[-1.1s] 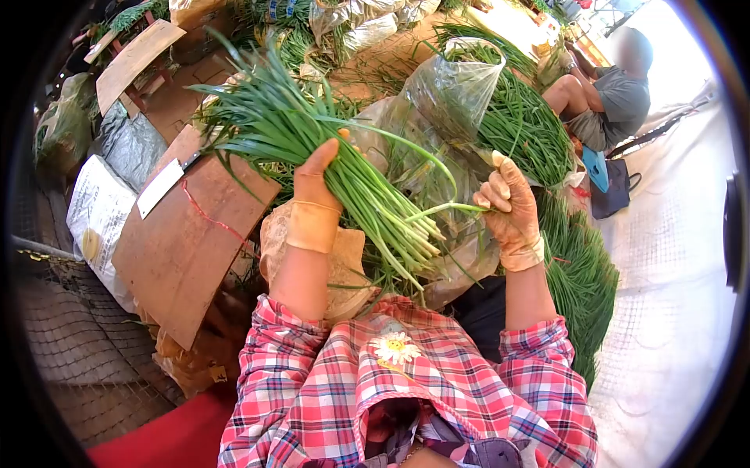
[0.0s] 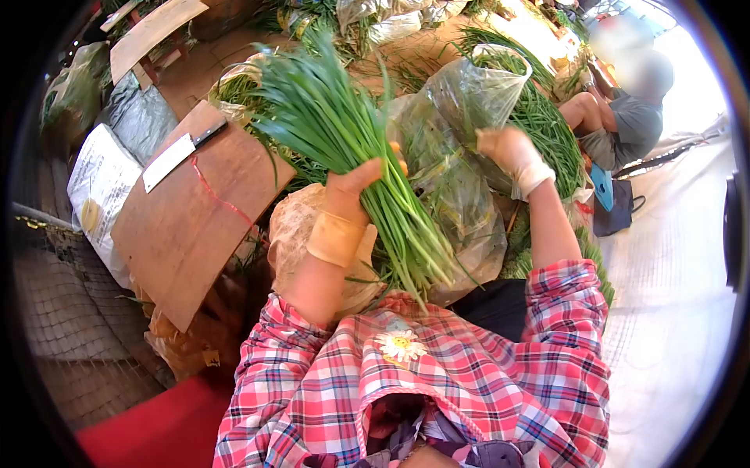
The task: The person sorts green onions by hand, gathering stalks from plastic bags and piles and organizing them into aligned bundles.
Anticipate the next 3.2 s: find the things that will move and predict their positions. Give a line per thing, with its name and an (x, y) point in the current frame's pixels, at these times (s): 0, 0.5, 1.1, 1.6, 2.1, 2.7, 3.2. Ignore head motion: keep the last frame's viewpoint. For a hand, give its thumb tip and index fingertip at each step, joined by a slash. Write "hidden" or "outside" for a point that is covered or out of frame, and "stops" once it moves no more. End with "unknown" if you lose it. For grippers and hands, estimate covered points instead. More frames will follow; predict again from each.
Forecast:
bunch of green onions: (355, 158) (250, 145) (89, 152) (187, 234) (184, 215) (189, 214) (192, 212)
left hand: (384, 164)/(386, 146) (268, 133)/(270, 114) (77, 135)/(86, 110) (209, 212)/(213, 205) (212, 201)/(219, 196) (178, 207)/(175, 193) (151, 214)/(149, 212)
right hand: (479, 135)/(486, 128) (356, 176)/(358, 157) (161, 149)/(129, 78) (237, 175)/(207, 168) (217, 158)/(207, 150) (227, 164)/(208, 160) (229, 166)/(210, 159)

